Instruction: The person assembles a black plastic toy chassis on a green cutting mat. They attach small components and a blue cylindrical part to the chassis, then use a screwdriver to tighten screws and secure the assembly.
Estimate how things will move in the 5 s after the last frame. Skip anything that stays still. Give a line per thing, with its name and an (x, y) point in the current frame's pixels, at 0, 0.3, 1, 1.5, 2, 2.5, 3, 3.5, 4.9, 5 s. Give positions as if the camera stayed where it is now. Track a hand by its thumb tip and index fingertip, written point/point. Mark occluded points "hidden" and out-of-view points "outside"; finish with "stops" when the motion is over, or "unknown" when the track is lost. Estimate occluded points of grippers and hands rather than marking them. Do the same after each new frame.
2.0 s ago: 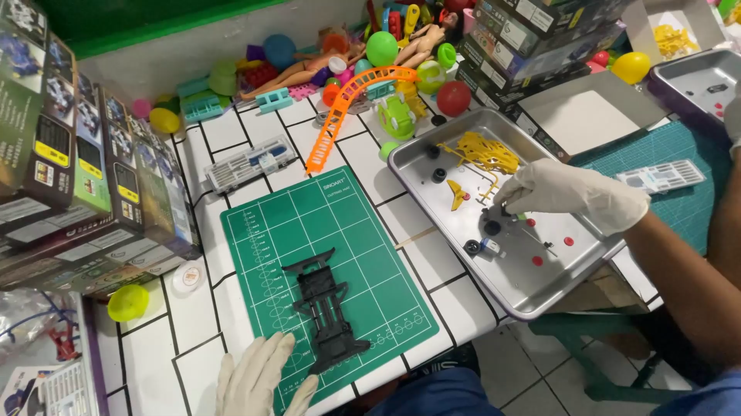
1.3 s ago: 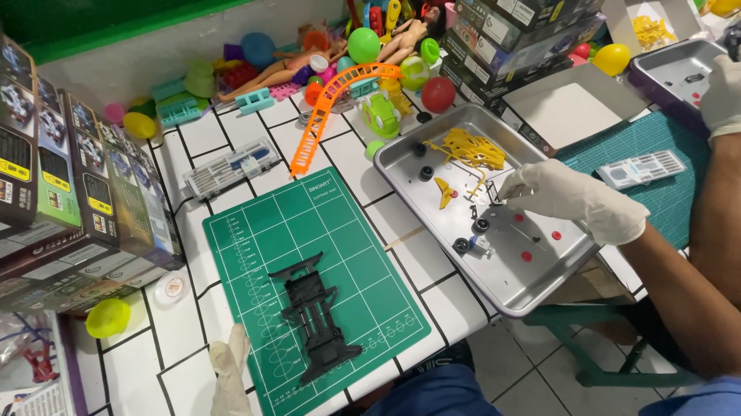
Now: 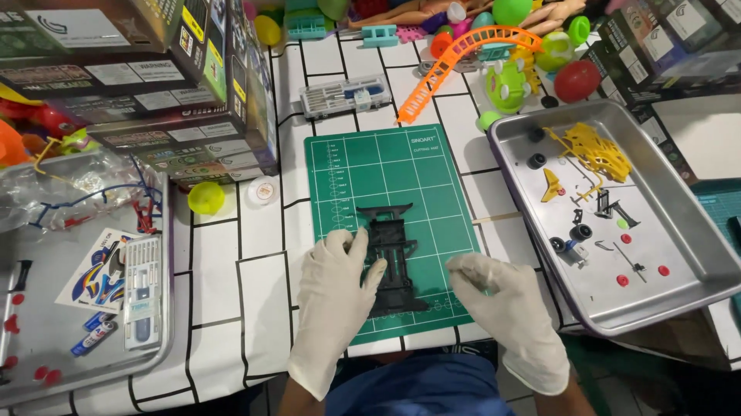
small metal contact clip: hidden (456, 247) (447, 242) (405, 267) (401, 267) (398, 267) (395, 267) hidden hidden hidden
left hand: (381, 261)/(361, 232) (402, 273)/(364, 298) (437, 342)/(373, 269) (406, 318)/(386, 288) (406, 316)/(387, 296) (407, 317)/(385, 298) (407, 316)/(386, 288) (407, 315)/(385, 299) (414, 315)/(392, 306) (415, 315)/(384, 324)
right hand: (450, 280)/(446, 268) (460, 257)/(453, 246) (450, 248)/(445, 239) (408, 271)/(402, 269) (401, 274)/(393, 274) (399, 273)/(392, 275) (406, 270)/(395, 267) (399, 270)/(416, 281) (407, 277)/(411, 287) (404, 281)/(405, 288)

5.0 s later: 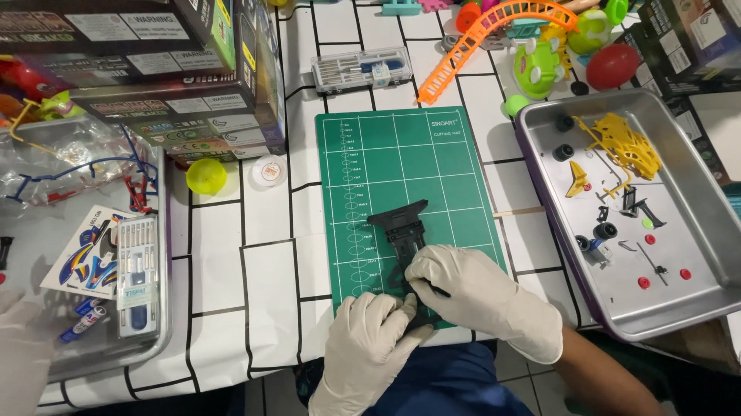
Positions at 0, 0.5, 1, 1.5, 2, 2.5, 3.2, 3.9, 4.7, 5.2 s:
small metal contact clip: hidden (414, 274) (425, 304) (434, 288) (432, 283) (420, 282) stops
left hand: (433, 315)/(399, 323) (433, 314)/(407, 317) (428, 313)/(428, 299) (423, 304)/(425, 301) (438, 321)/(393, 259) (441, 330)/(397, 264) stops
right hand: (420, 277)/(421, 284) (422, 277)/(410, 269) (429, 309)/(431, 295) (443, 291)/(443, 276) (438, 286)/(435, 286) (423, 283)/(422, 287) (425, 291)/(422, 288) (421, 286)/(415, 278) (423, 286)/(418, 273) (424, 285)/(422, 281)

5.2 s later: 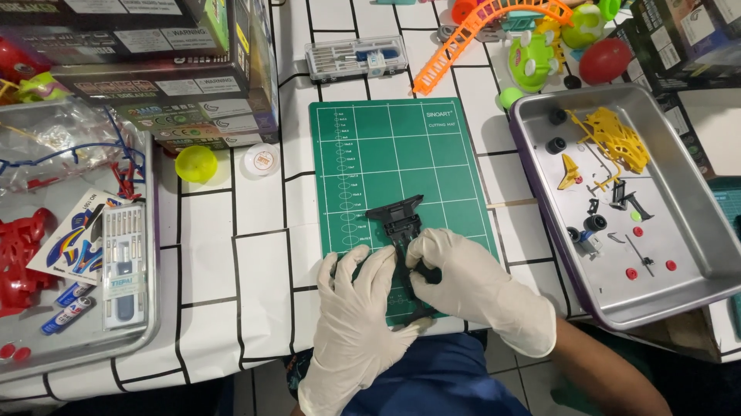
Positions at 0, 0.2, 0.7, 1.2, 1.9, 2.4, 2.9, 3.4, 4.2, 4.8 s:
left hand: (436, 319)/(393, 255) (434, 319)/(392, 253) (435, 317)/(394, 254) (423, 322)/(385, 252) (419, 316)/(385, 254) (417, 314)/(384, 253) (415, 316)/(382, 252) (420, 322)/(379, 247) (335, 274)/(370, 248) (409, 326)/(371, 255)
right hand: (418, 275)/(416, 271) (419, 277)/(412, 264) (427, 291)/(411, 274) (580, 290)/(571, 279) (661, 244)/(636, 226) (643, 247)/(633, 231) (634, 229)/(617, 220) (652, 217)/(641, 215) (637, 209)/(625, 195) (642, 214)/(637, 204)

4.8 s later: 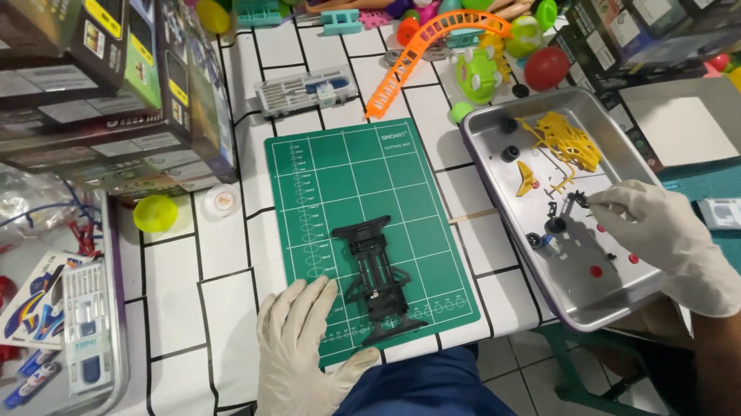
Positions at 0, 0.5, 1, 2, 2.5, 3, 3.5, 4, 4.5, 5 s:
bent metal contact strip: (578, 200) hidden hidden (391, 295) (389, 265) (380, 275) (387, 285) (392, 280) (393, 283) (393, 287)
left hand: (377, 354)/(335, 286) (384, 349)/(354, 294) (451, 333)/(431, 302) (387, 298)/(383, 296) (404, 336)/(341, 274) (405, 333)/(354, 277) (406, 335)/(353, 279) (406, 334)/(356, 285) stops
right hand: (600, 212)/(595, 202) (583, 201)/(581, 197) (456, 311)/(450, 301) (401, 303)/(394, 299) (397, 266)/(387, 262) (386, 278)/(378, 277) (400, 281)/(384, 277) (408, 260)/(397, 254) (404, 274)/(408, 284) (394, 285)/(393, 278)

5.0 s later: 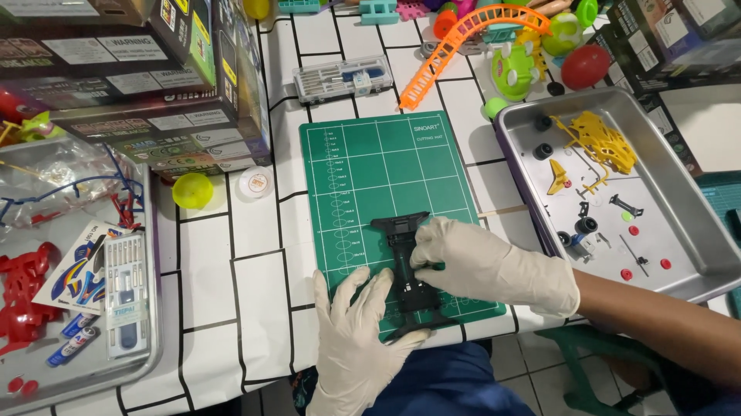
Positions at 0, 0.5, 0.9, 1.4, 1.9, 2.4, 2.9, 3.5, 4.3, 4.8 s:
bent metal contact strip: (418, 277) (413, 260) (415, 276) (412, 270) (412, 268) (411, 268) (413, 264) (437, 251) (453, 259) (445, 250)
left hand: (435, 328)/(388, 276) (435, 332)/(389, 277) (435, 330)/(389, 276) (435, 328)/(389, 276) (436, 330)/(389, 276) (436, 330)/(390, 275) (435, 329)/(388, 276) (474, 359)/(382, 290) (443, 333)/(384, 264) (408, 325)/(382, 269)
right hand: (419, 276)/(418, 269) (427, 251)/(427, 258) (419, 274)/(431, 286) (422, 266)/(427, 279) (424, 266)/(423, 273) (419, 262)/(421, 271) (421, 259)/(424, 265) (449, 258)/(443, 256) (462, 262)/(451, 257) (449, 238)/(442, 236)

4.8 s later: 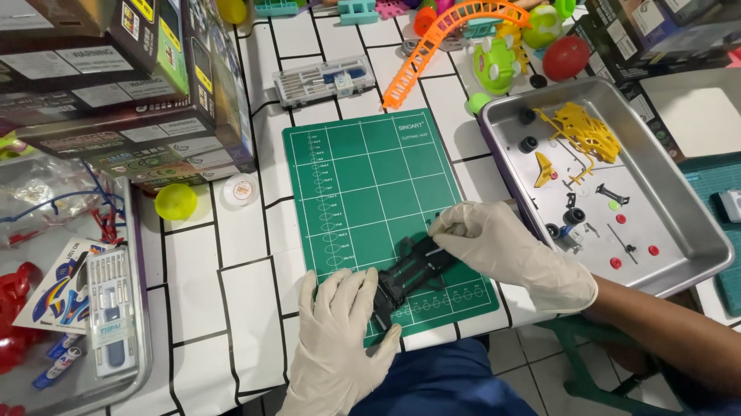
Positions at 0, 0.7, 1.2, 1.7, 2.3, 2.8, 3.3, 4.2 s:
right hand: (438, 236)/(431, 235) (444, 249)/(436, 248) (433, 241)/(426, 239) (436, 236)/(467, 244) (439, 247)/(433, 245) (448, 244)/(433, 223) (440, 249)/(427, 236) (465, 241)/(425, 224)

